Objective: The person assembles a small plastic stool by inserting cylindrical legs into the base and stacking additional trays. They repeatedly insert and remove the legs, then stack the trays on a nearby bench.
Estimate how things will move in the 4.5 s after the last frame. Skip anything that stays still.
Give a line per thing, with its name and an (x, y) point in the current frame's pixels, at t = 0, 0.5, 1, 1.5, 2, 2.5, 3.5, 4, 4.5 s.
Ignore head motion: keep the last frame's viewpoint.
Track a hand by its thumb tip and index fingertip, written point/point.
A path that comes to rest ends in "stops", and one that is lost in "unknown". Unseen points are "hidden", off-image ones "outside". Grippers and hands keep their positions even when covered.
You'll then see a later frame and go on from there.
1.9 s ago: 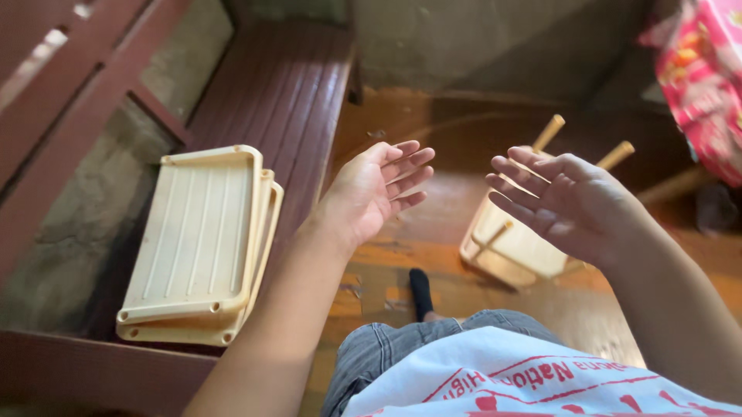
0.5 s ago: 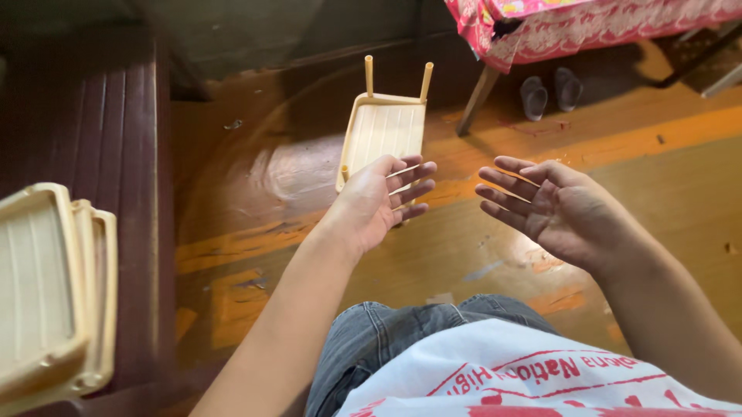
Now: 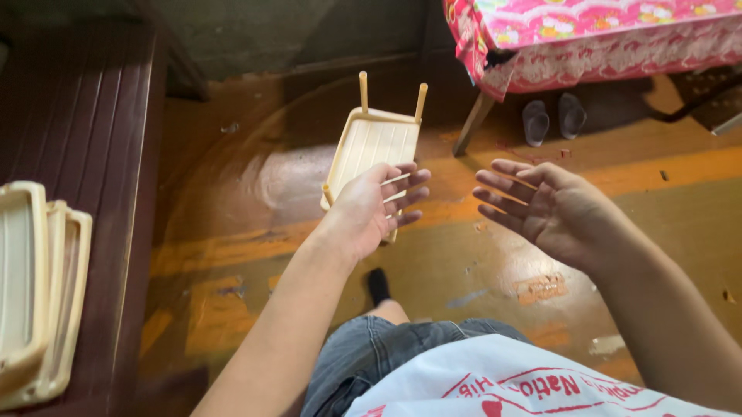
cream plastic tube leg: (392, 236) (392, 236) (392, 236) (392, 236) (392, 236) (392, 236) (377, 200) stops
left hand: (392, 172)/(411, 169) (398, 108)/(415, 108) (368, 103)/(382, 105) (366, 131)/(378, 130) (368, 169)/(376, 172) (352, 188)/(357, 189) (383, 215)/(385, 209) (384, 216)/(382, 207) (380, 219)/(378, 209)
right hand: (525, 178)/(495, 167) (505, 104)/(481, 104) (457, 84)/(437, 87) (428, 85)/(414, 99) (394, 139)/(390, 147) (385, 193)/(376, 183) (383, 205)/(376, 198) (380, 206)/(377, 201) (380, 209)/(376, 207)

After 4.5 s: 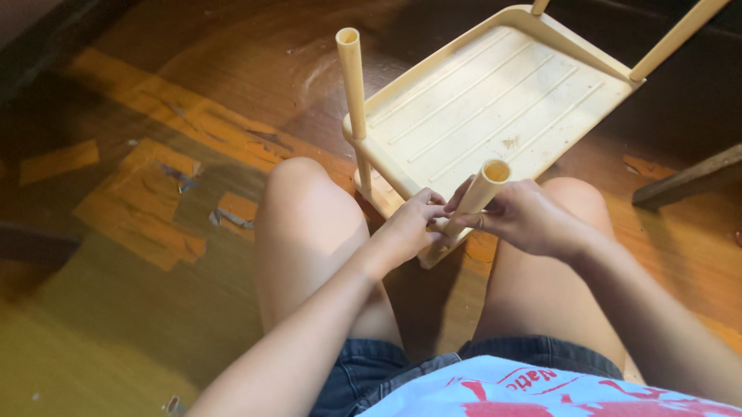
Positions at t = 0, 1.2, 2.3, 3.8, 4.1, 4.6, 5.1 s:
cream plastic tube leg: (475, 198) (498, 190) (500, 189) outside outside hidden hidden
left hand: (444, 238)/(453, 215) (448, 236)/(453, 212) (440, 243)/(452, 217) (414, 57)/(411, 90) (415, 22)/(415, 56) outside unknown
right hand: (457, 219)/(450, 209) (451, 197)/(455, 193) (476, 214)/(465, 191) (591, 64)/(560, 76) (600, 28)/(572, 43) outside unknown

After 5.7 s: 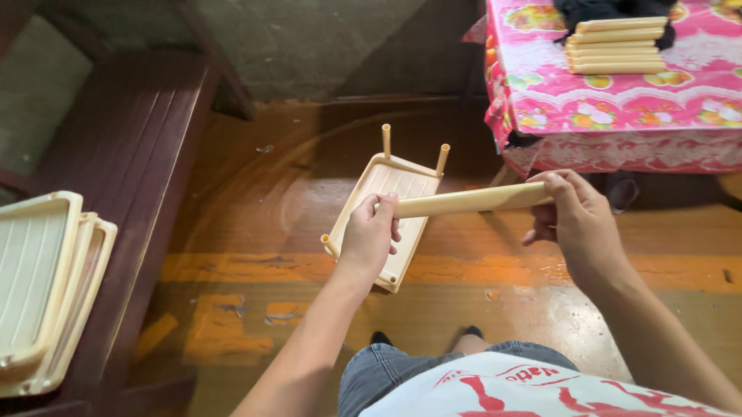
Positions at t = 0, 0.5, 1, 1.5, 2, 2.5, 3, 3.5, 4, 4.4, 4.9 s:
cream plastic tube leg: (466, 202) (694, 166) outside (741, 18) (715, 0) (676, 30) (660, 32) (653, 33) (645, 38) stops
left hand: (393, 195)/(400, 214) (550, 163)/(551, 187) (633, 120)/(629, 145) (621, 44)/(600, 62) (604, 42)/(605, 59) (599, 53)/(597, 67) (588, 53)/(581, 64) (581, 65)/(571, 69) (581, 65)/(565, 61) (593, 29)/(573, 22) (599, 0)/(596, 5)
right hand: (552, 178)/(532, 183) outside/(723, 153) outside outside outside/(734, 24) (709, 56)/(694, 63) (685, 59)/(679, 63) (682, 54)/(676, 60) (684, 59)/(679, 61) (726, 35)/(718, 44) outside/(718, 3)

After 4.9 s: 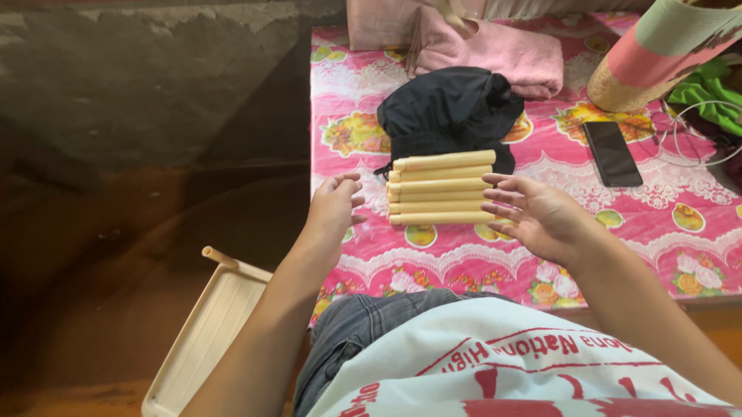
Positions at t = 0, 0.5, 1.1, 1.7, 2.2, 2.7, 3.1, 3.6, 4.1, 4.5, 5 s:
left hand: (353, 185)/(361, 178) (308, 222)/(323, 211) (269, 289)/(291, 274) outside outside outside outside outside outside outside outside
right hand: (503, 185)/(487, 179) (443, 226)/(427, 220) (407, 274)/(384, 270) outside outside outside outside outside outside outside outside

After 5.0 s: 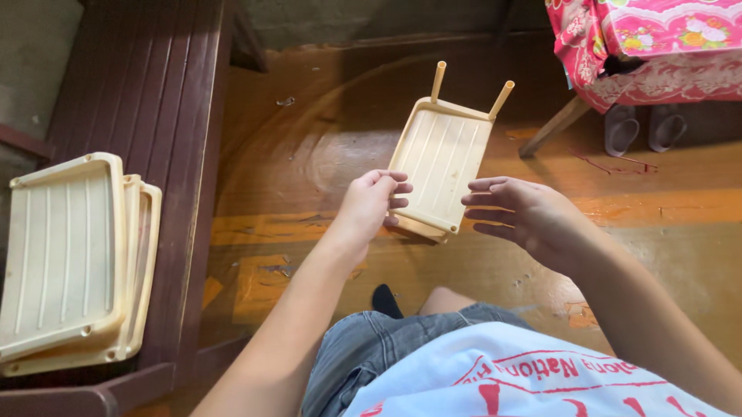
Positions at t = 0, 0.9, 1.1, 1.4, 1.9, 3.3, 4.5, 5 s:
cream plastic tray rack base: (438, 166) (438, 166) (438, 166) (438, 166) (412, 169) (405, 167) stops
cream plastic tube leg: (438, 205) (438, 205) (438, 205) (438, 205) (381, 174) (406, 187) stops
left hand: (389, 181)/(405, 179) (394, 152)/(403, 148) (378, 156)/(383, 150) (373, 174)/(369, 166) (382, 182)/(381, 173) (405, 200)/(405, 194) (403, 203)/(402, 198) (401, 208)/(401, 199)
right hand: (497, 189)/(473, 189) (463, 148)/(450, 151) (436, 155)/(426, 156) (412, 166)/(406, 165) (390, 199)/(389, 188) (411, 198)/(411, 185) (398, 185)/(403, 191) (399, 196)/(405, 197)

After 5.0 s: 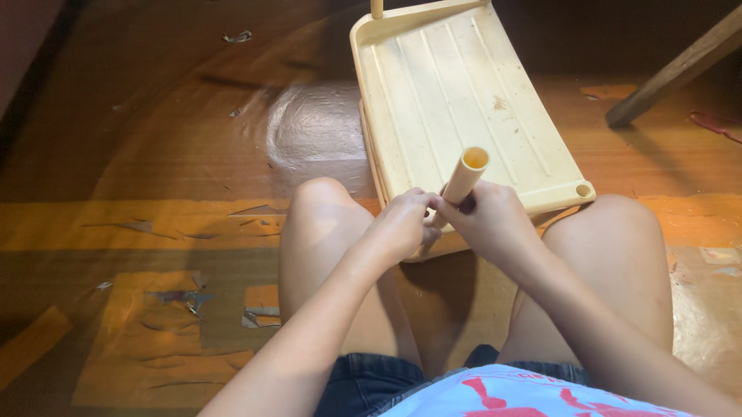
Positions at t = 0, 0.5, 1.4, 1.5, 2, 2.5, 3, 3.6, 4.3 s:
cream plastic tube leg: (460, 182) (458, 181) (454, 171) (450, 169) (452, 171) (460, 185) (462, 159) (478, 174) (448, 148)
left hand: (437, 234)/(439, 211) (441, 216)/(439, 204) (449, 200)/(443, 180) (453, 191)/(445, 168) (456, 185)/(449, 160) (471, 202)/(453, 174) (456, 199)/(442, 176) (422, 188)/(421, 189) (373, 139)/(385, 157)
right hand: (436, 205)/(450, 207) (442, 202)/(454, 189) (445, 180)/(460, 173) (445, 172)/(454, 154) (445, 177)/(444, 152) (446, 187)/(457, 177) (446, 148)/(484, 143) (546, 130)/(539, 145) (525, 139)/(513, 149)

